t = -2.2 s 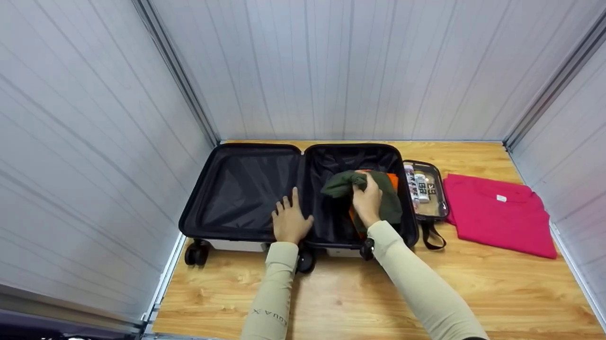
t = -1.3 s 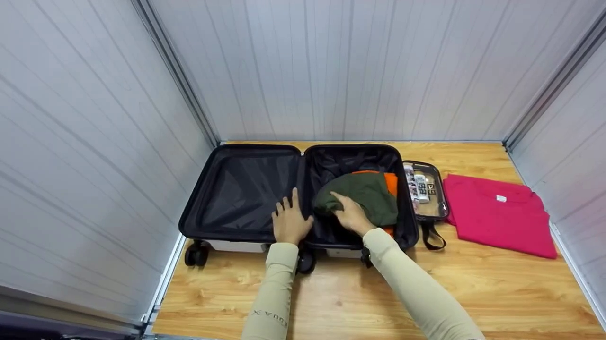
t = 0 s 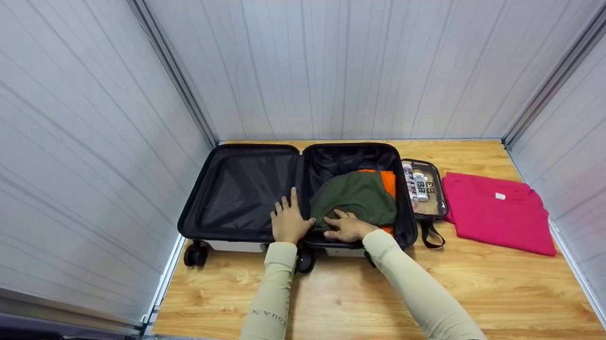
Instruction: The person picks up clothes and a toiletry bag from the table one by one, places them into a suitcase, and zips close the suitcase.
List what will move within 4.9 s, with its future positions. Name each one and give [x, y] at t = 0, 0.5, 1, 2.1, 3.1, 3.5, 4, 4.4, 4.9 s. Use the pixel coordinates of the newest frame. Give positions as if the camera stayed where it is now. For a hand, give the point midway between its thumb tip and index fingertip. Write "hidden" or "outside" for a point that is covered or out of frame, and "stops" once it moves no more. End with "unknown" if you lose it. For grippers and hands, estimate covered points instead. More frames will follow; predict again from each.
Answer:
pink T-shirt: [497, 212] [497, 212] [497, 212] [497, 212] [507, 224] [509, 228] stops

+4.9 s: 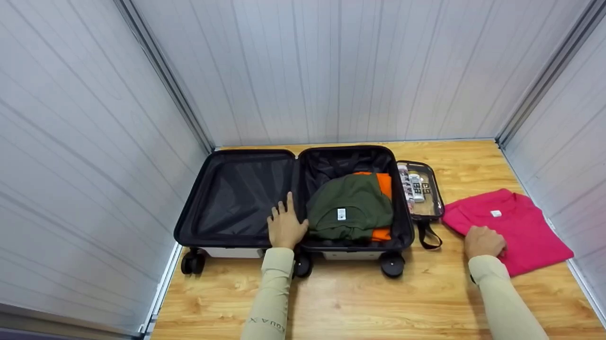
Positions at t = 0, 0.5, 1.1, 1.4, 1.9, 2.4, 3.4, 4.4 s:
right hand: [476, 238] [475, 235] [477, 235] [479, 236] [480, 235] [486, 234] [491, 234] [494, 227]

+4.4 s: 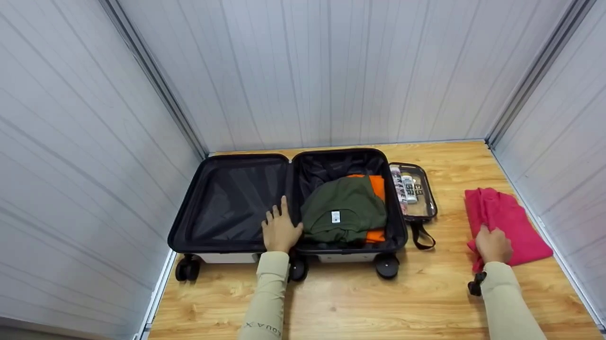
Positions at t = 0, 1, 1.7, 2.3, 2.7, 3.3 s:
pink T-shirt: [503, 228] [486, 223] [482, 223] [482, 223] [482, 221] [482, 214]
right hand: [486, 226] [481, 223] [474, 221] [474, 220] [477, 219] [482, 212]

